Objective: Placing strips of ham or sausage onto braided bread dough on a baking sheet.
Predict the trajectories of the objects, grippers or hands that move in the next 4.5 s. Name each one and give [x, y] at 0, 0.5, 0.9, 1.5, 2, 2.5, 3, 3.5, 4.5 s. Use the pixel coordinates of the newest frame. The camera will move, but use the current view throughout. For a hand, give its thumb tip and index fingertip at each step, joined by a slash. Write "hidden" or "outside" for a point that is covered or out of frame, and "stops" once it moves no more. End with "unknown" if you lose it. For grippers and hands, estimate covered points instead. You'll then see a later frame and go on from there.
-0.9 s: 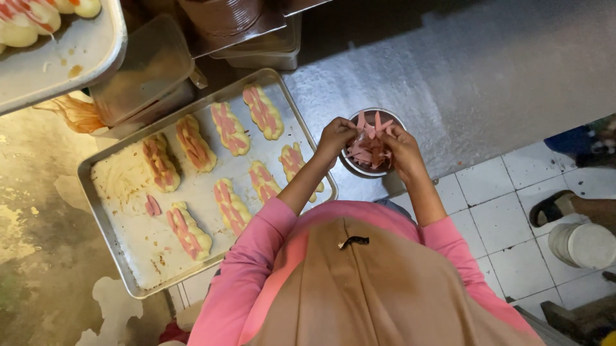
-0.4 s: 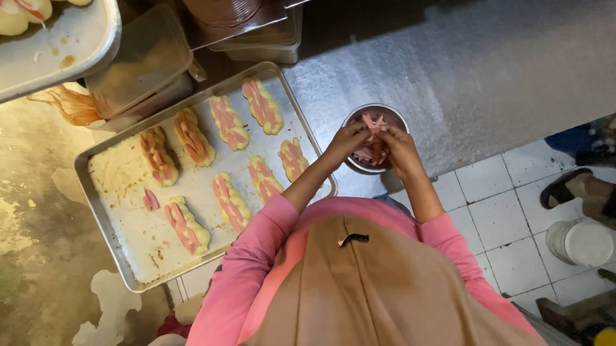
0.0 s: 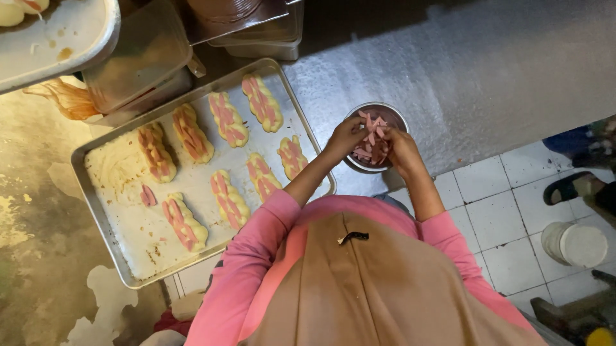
small bunch of pink ham strips: [371, 125] [370, 124] [373, 122] [169, 161] [138, 195] [146, 191] [152, 194] [149, 189] [145, 195]
left hand: [371, 135]/[373, 126] [367, 133]/[367, 128] [373, 124]/[372, 121] [189, 164]/[182, 153] [140, 192]/[142, 193] [148, 190]/[142, 190] [152, 192]/[144, 191] [154, 187]/[148, 188] [170, 154]/[159, 146]
right hand: [383, 134]/[377, 131] [392, 125]/[388, 121] [380, 128]/[378, 121] [399, 134]/[392, 130] [382, 133]/[377, 132] [395, 134]/[386, 130] [405, 129]/[397, 123] [394, 147]/[394, 138] [383, 139]/[385, 134]

